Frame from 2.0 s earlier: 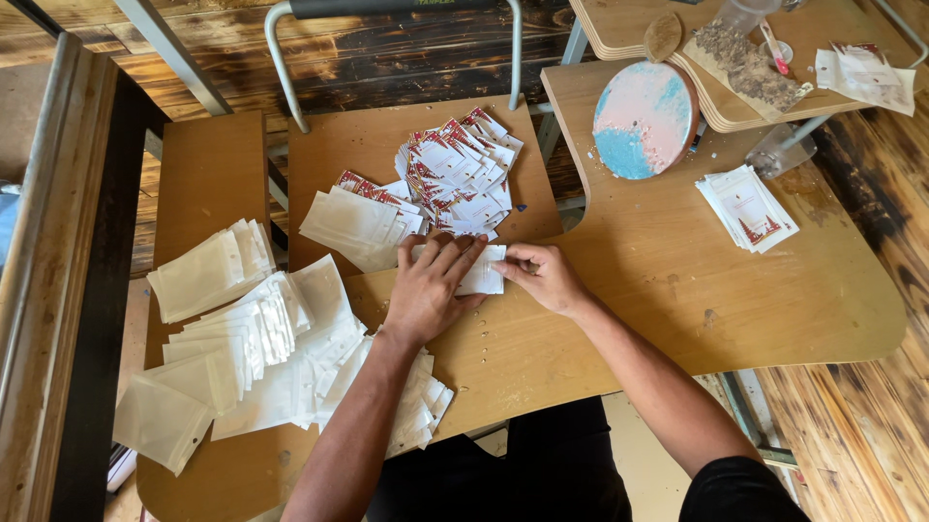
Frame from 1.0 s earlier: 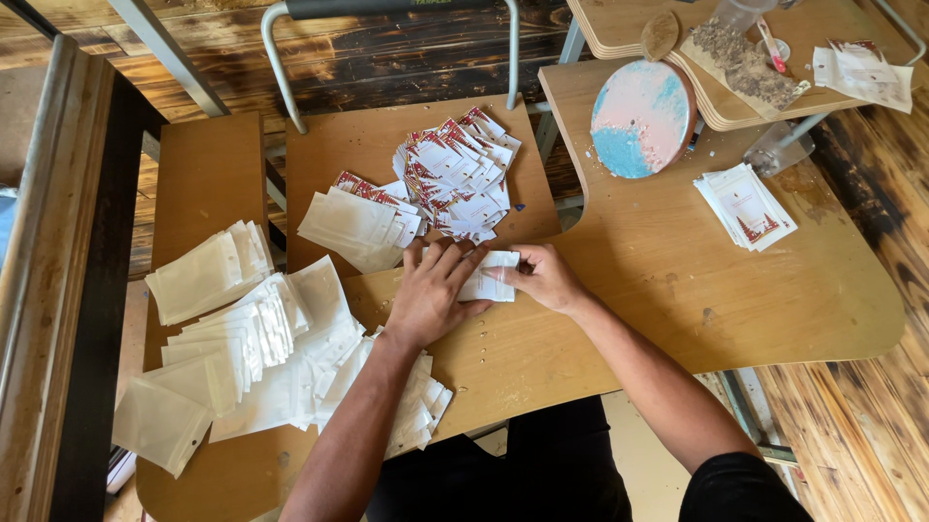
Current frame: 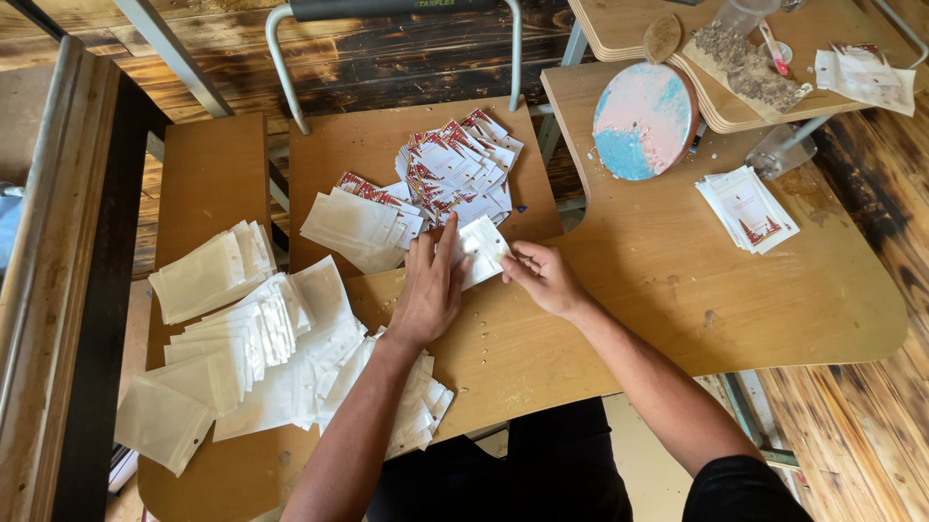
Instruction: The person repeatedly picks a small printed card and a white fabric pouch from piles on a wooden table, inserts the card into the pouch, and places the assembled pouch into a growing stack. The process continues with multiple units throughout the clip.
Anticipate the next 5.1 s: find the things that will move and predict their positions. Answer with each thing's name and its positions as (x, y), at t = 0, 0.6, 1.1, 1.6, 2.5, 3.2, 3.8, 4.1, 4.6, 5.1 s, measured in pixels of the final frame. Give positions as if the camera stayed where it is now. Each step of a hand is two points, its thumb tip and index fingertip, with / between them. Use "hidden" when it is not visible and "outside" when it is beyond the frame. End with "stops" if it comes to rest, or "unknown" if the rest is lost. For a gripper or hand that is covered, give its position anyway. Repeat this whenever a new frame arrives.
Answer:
white pouch with printed card inside: (476, 252) (487, 267) (475, 286) (475, 286) (471, 283) (465, 256) (496, 244) (558, 235) (749, 207) (747, 202)
left hand: (466, 262)/(455, 217) (469, 263)/(458, 255) (458, 249)/(456, 251) (452, 246)/(452, 254) (439, 242)/(453, 255) (446, 251)/(423, 206) (445, 277)/(426, 208) (459, 286)/(454, 219) (464, 277)/(461, 225) (463, 274)/(463, 223)
right hand: (503, 262)/(497, 270) (499, 242)/(500, 253) (471, 246)/(471, 242) (466, 246)/(464, 250) (491, 234)/(502, 270) (470, 256)/(479, 272) (508, 247)/(511, 235) (573, 239)/(578, 232) (774, 204)/(775, 200) (768, 198)/(791, 195)

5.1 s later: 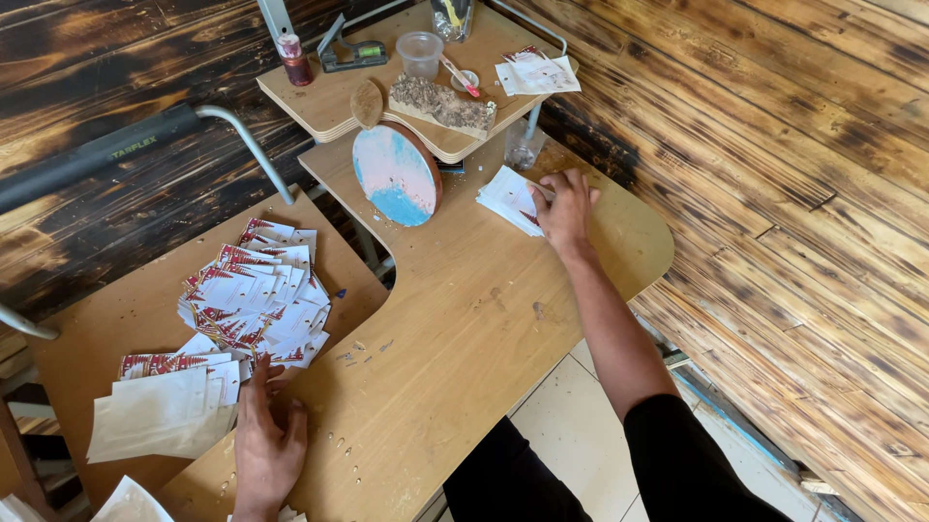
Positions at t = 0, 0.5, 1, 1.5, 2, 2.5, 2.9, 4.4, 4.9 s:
white translucent pouch: hidden hidden hidden hidden (201, 387) (206, 395) (281, 408) (262, 387) (250, 397)
left hand: (290, 405)/(261, 356) (295, 409)/(281, 367) (263, 404)/(237, 373) (239, 405)/(154, 386) (200, 403)/(196, 392) (172, 418)/(201, 406) (243, 418)/(260, 425) (249, 412)/(197, 366) (274, 407)/(195, 375)
right hand: (527, 190)/(540, 179) (432, 272)/(435, 272) (322, 385)/(308, 381) (319, 386)/(307, 382) (320, 388)/(304, 386) (323, 378)/(300, 370) (291, 385)/(280, 350) (290, 368)/(296, 366) (280, 385)/(288, 386)

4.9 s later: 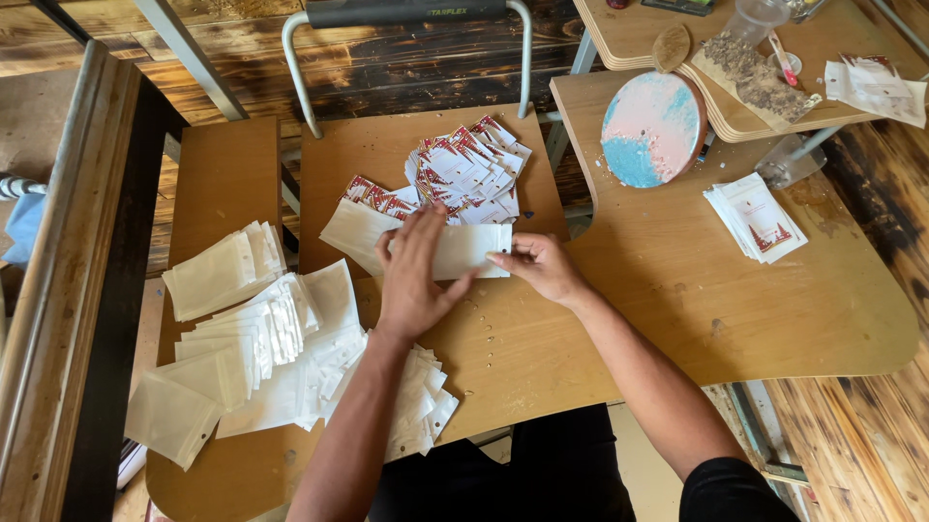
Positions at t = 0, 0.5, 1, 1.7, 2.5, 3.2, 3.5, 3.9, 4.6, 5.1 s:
small card with red tree print: hidden hidden hidden hidden (451, 158) (506, 200) (519, 229) (515, 248) (512, 248) (506, 254)
left hand: (475, 271)/(445, 210) (484, 296)/(478, 235) (483, 296)/(478, 240) (477, 279)/(465, 226) (477, 275)/(461, 221) (474, 278)/(456, 222) (475, 289)/(462, 228) stops
right hand: (488, 257)/(490, 261) (480, 275)/(482, 275) (481, 280)/(479, 275) (504, 213)/(509, 174) (435, 176)/(460, 150) (498, 232)/(514, 186) (505, 250)/(516, 209) (508, 273)/(509, 224) (511, 271)/(508, 225) (508, 269)/(501, 236)

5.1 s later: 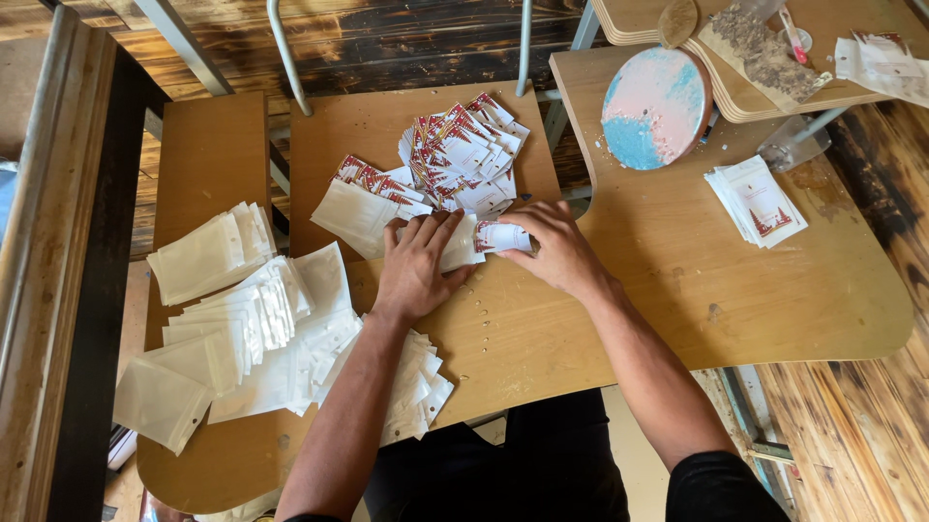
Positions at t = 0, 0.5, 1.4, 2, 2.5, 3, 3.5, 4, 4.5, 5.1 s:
white translucent pouch: (454, 244) (454, 245) (460, 249) (461, 244) (465, 248) (468, 252) (473, 248) (477, 255) (480, 259) (483, 262)
small card with red tree print: (502, 236) (499, 240) (483, 246) (487, 239) (477, 245) (476, 251) (479, 248) (482, 255) (483, 259) (484, 263)
left hand: (470, 271)/(459, 212) (467, 266)/(461, 214) (471, 265)/(471, 225) (467, 264)/(463, 216) (469, 268)/(467, 221) (473, 272)/(475, 227) (470, 272)/(472, 218) (472, 278)/(477, 226) (477, 281)/(482, 230) (481, 285)/(488, 234)
right hand: (504, 252)/(498, 218) (504, 252)/(496, 225) (494, 260)/(485, 236) (509, 228)/(510, 227) (492, 236)/(500, 237) (486, 241)/(495, 240) (491, 241)/(495, 244) (490, 247)/(498, 250) (482, 254)/(494, 256) (479, 255)/(496, 253)

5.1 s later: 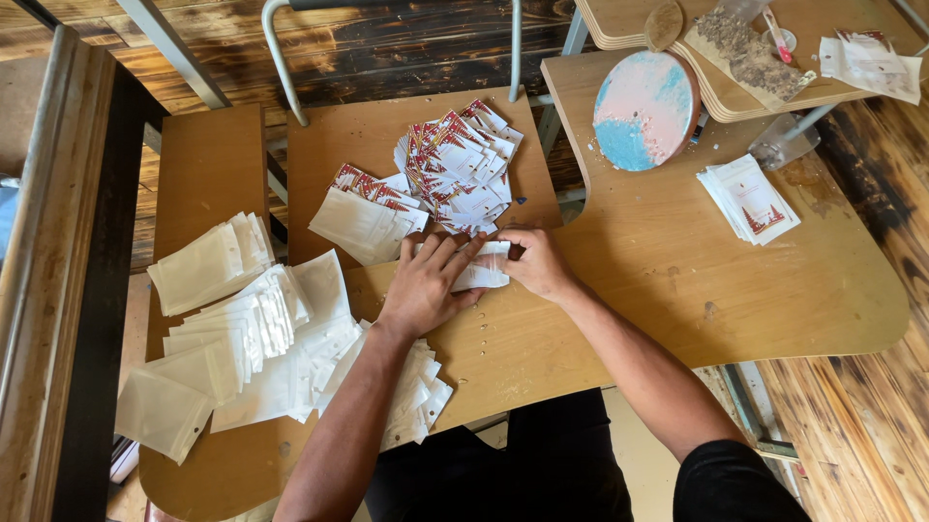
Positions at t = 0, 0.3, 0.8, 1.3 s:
white translucent pouch: (479, 267) (479, 269) (470, 242) (477, 248)
small card with red tree print: (480, 267) (481, 269) (467, 252) (478, 258)
left hand: (478, 289)/(483, 238) (480, 290)/(484, 240) (445, 251)/(435, 199) (448, 252)/(430, 200)
right hand: (475, 260)/(492, 257) (475, 259)/(487, 256) (481, 242)/(485, 248) (499, 231)/(497, 246)

